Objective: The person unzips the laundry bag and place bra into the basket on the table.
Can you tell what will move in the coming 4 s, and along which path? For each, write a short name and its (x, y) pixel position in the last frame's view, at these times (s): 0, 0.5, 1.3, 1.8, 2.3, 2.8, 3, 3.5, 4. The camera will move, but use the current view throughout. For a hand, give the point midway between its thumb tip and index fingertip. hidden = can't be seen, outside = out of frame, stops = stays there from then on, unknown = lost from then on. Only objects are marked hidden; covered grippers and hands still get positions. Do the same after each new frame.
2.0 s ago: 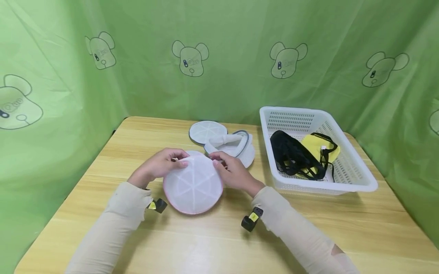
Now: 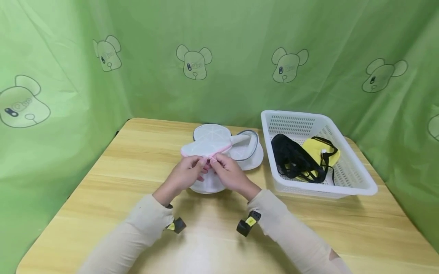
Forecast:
white mesh laundry bag with pink zipper: (206, 163) (207, 163) (206, 164) (204, 164) (199, 164) (196, 165) stops
left hand: (219, 162) (216, 159) (211, 156) (209, 156) (199, 152) (192, 150) (190, 150) (196, 151) (221, 171)
right hand: (222, 164) (218, 171) (228, 170) (232, 169) (238, 167) (243, 164) (244, 164) (240, 166) (231, 172)

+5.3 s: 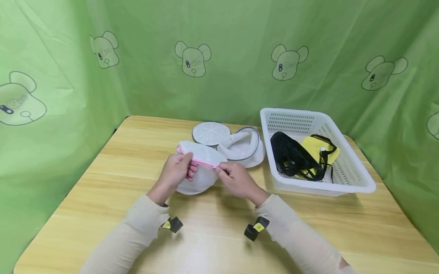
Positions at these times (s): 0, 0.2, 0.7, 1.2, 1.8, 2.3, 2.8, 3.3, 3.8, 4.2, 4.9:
left hand: (206, 160) (204, 160) (197, 159) (196, 158) (196, 156) (204, 162) (211, 167) (208, 165) (204, 165) (200, 166) (193, 167)
right hand: (232, 173) (234, 174) (240, 171) (242, 170) (243, 172) (235, 173) (233, 175) (236, 174) (239, 172) (241, 171) (244, 169)

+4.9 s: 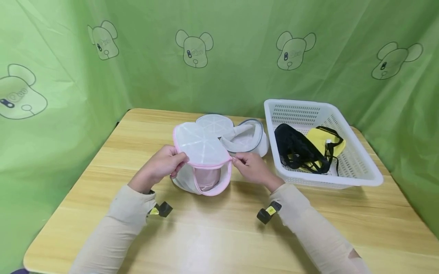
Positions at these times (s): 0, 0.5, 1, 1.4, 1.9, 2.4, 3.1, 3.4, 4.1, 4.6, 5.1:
left hand: (195, 162) (193, 165) (196, 159) (210, 154) (202, 151) (206, 156) (198, 160) (195, 160) (200, 158) (206, 164) (201, 152)
right hand: (248, 163) (248, 161) (238, 161) (228, 160) (241, 150) (244, 143) (256, 137) (258, 140) (232, 153) (214, 170) (210, 179)

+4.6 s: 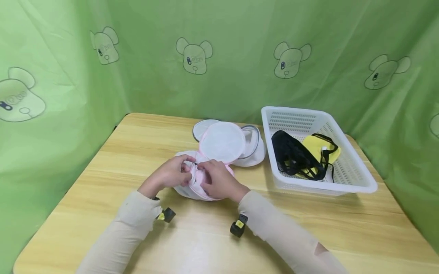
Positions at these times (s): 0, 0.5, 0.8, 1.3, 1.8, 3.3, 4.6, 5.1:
pink satin bra: (201, 180) (199, 181) (201, 182) (202, 181) (209, 178) (208, 167) (212, 169) (215, 169)
left hand: (204, 169) (199, 156) (201, 159) (201, 161) (201, 164) (201, 165) (203, 170) (208, 173)
right hand: (212, 175) (207, 184) (209, 183) (208, 180) (217, 174) (211, 170) (225, 166) (232, 164)

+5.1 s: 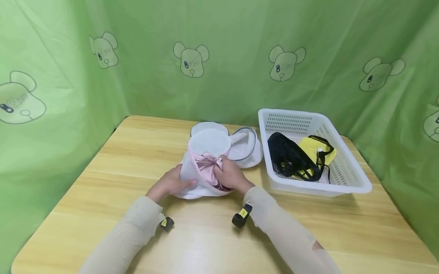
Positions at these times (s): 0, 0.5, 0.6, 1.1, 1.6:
pink satin bra: (211, 170) (220, 150) (223, 146) (240, 133) (264, 128)
right hand: (228, 165) (241, 151) (243, 149) (261, 135) (284, 129)

